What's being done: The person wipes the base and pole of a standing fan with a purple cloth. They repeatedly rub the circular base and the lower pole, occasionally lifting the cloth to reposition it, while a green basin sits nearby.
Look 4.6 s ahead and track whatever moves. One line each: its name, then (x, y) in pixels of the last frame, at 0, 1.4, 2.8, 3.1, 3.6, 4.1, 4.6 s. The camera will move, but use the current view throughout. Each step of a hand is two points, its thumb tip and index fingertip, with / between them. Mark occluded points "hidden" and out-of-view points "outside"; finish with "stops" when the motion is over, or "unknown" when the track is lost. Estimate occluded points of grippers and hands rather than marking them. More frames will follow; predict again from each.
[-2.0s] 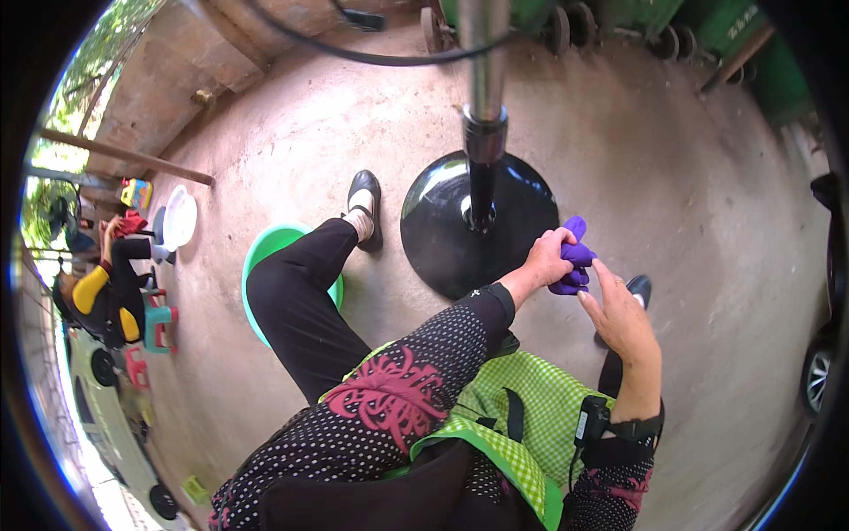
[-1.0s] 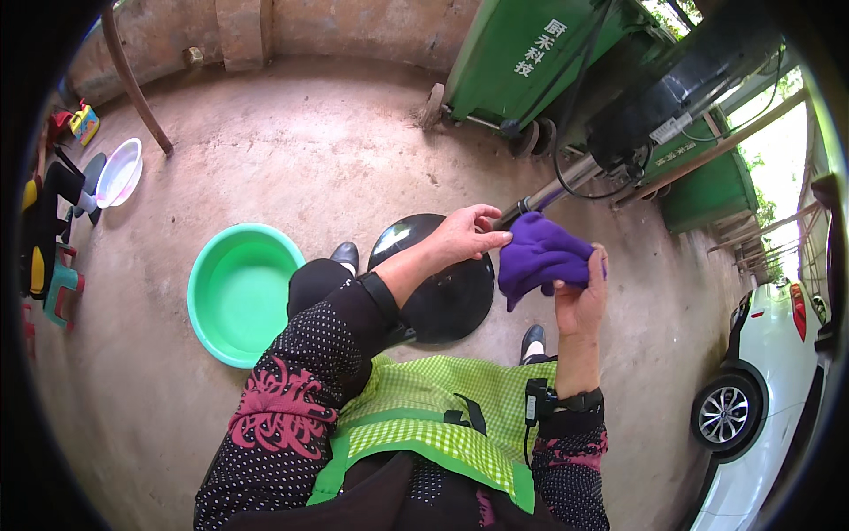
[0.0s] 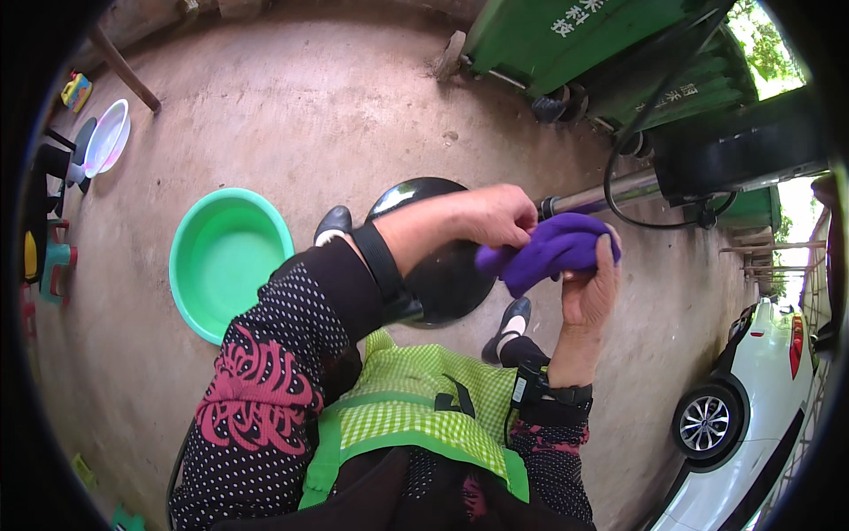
purple cloth: (554, 250) (544, 203) (526, 218) (498, 229) (527, 211) (487, 230) (442, 239)
left hand: (534, 241)/(528, 235) (534, 186)/(537, 183) (532, 229)/(515, 184) (501, 239)/(488, 205) (554, 221)/(551, 171) (488, 267)/(501, 229) (453, 263)/(455, 234)
right hand: (609, 242)/(601, 225) (530, 203)/(578, 181) (495, 247)/(502, 221) (480, 254)/(493, 225) (525, 238)/(544, 205) (489, 257)/(492, 231) (505, 239)/(524, 217)

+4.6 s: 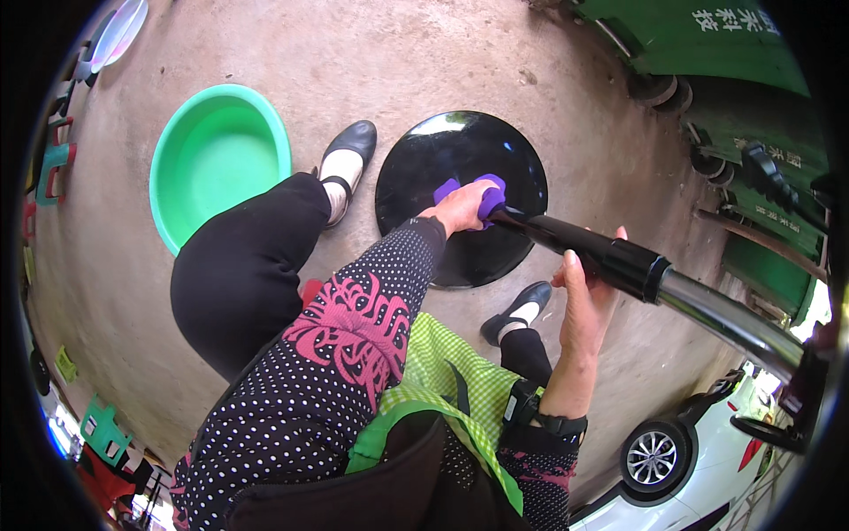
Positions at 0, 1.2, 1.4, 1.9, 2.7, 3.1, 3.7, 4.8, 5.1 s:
purple cloth: (483, 194) (469, 176) (461, 164) (423, 167) (481, 135) (498, 149) (410, 172) (488, 209) (495, 153)
left hand: (486, 226)/(500, 194) (501, 187)/(520, 171) (491, 165)/(509, 150) (438, 193)/(449, 158) (496, 147)/(502, 142) (514, 157)/(526, 151) (412, 168)/(406, 140) (504, 192)/(505, 186) (515, 146)/(508, 135)
right hand: (569, 253)/(598, 228) (570, 256)/(590, 233) (567, 257)/(590, 234) (562, 250)/(585, 226) (564, 250)/(586, 228) (563, 256)/(588, 232) (559, 239)/(571, 220) (566, 372)/(596, 351) (552, 385)/(585, 357)

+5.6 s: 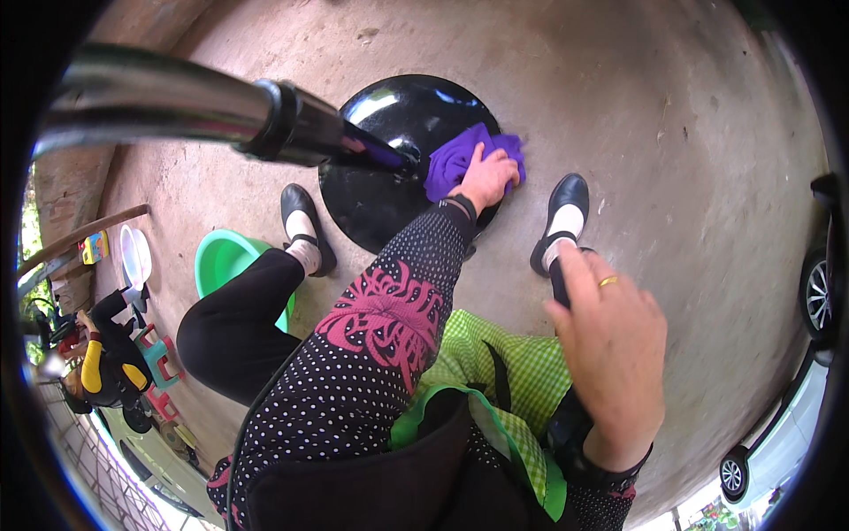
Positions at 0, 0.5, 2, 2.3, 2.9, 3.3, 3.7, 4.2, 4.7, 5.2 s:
purple cloth: (470, 159) (422, 217) (424, 128) (431, 151) (353, 164) (468, 114) (384, 84) (376, 184) (472, 208) (431, 108)
left hand: (498, 183)/(511, 184) (424, 265)/(420, 267) (445, 143)/(427, 129) (448, 174)/(445, 150) (347, 191)/(359, 162) (436, 121)/(470, 122) (374, 104)/(389, 78) (388, 213)/(386, 181) (475, 211)/(480, 187) (441, 127)/(448, 115)
right hand: (560, 308)/(571, 248) (560, 268)/(571, 218) (527, 282)/(536, 241) (519, 290)/(525, 238) (523, 286)/(526, 234) (514, 307)/(515, 250) (508, 310)/(507, 255) (500, 286)/(500, 237) (514, 277)/(518, 229) (514, 306)/(517, 255)

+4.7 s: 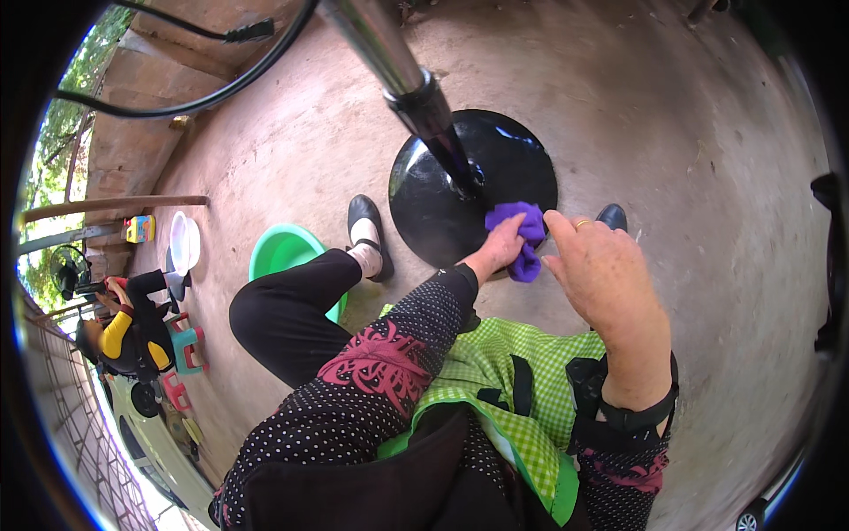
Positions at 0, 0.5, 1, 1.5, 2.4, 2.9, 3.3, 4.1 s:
purple cloth: (519, 234) (488, 142) (534, 244) (446, 232) (416, 74) outside outside (443, 91)
left hand: (522, 235)/(527, 215) (496, 160)/(502, 151) (534, 228)/(549, 217) (415, 189)/(436, 153) (309, 25)/(329, 5) outside (434, 41)/outside (458, 140)/(419, 82)
right hand: (554, 263)/(558, 221) (553, 291)/(557, 245) (573, 243)/(582, 193) (474, 219)/(476, 187) (624, 108)/(649, 72) outside outside (412, 103)/(444, 55)

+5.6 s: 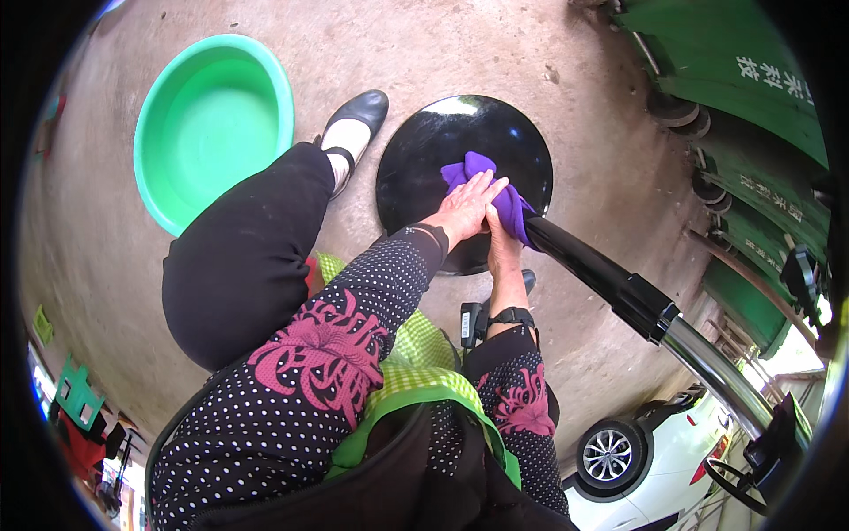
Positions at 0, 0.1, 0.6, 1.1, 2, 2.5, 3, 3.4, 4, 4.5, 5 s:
purple cloth: (494, 194) (491, 193) (541, 227) (602, 266) (690, 302) (675, 315) (592, 288) (507, 222) (546, 237) (442, 144) (432, 174)
left hand: (487, 225)/(504, 180) (485, 222)/(501, 179) (548, 247)/(561, 218) (586, 276)/(610, 255) (728, 314)/(742, 270) (676, 334)/(698, 301) (600, 305)/(617, 287) (522, 233)/(531, 215) (546, 264)/(561, 250) (483, 123)/(498, 108) (424, 190)/(438, 165)
right hand: (485, 207)/(506, 194) (483, 205)/(501, 191) (525, 236)/(555, 213) (575, 295)/(611, 265) (524, 337)/(553, 305) (523, 336)/(549, 318) (516, 335)/(544, 312) (523, 334)/(552, 306) (532, 348)/(559, 314) (510, 349)/(531, 316) (470, 369)/(488, 328)

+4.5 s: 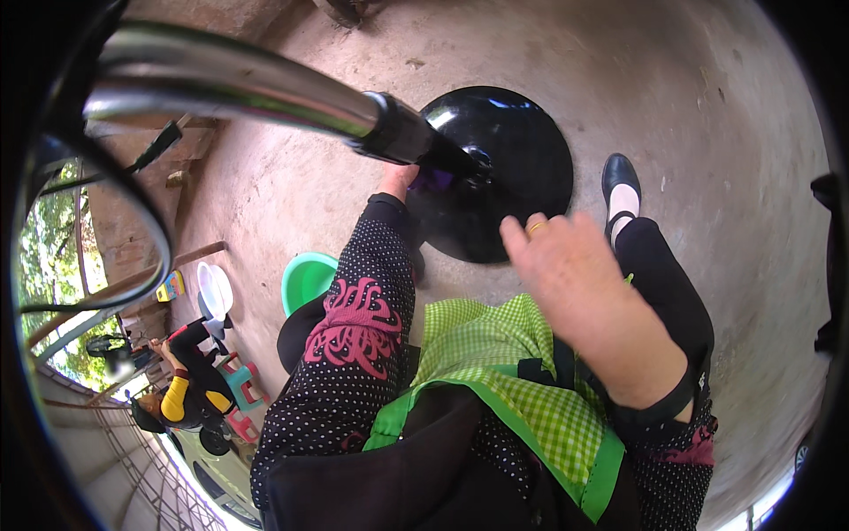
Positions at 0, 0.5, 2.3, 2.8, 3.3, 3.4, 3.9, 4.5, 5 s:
purple cloth: (432, 179) (463, 197) (457, 210) (460, 212) (423, 149) (430, 143) (464, 114) (448, 207) (541, 209)
left hand: (424, 142)/(419, 123) (468, 212)/(453, 190) (420, 209)/(405, 194) (456, 221)/(430, 189) (414, 156)/(400, 139) (413, 140)/(408, 119) (443, 109)/(472, 91) (431, 205)/(422, 188) (530, 184)/(530, 173)
right hand: (541, 268)/(515, 222) (521, 322)/(499, 272) (525, 311)/(496, 271) (524, 322)/(502, 283) (528, 328)/(506, 285) (531, 323)/(511, 279) (531, 317)/(509, 270) (539, 319)/(515, 281) (543, 319)/(521, 277)

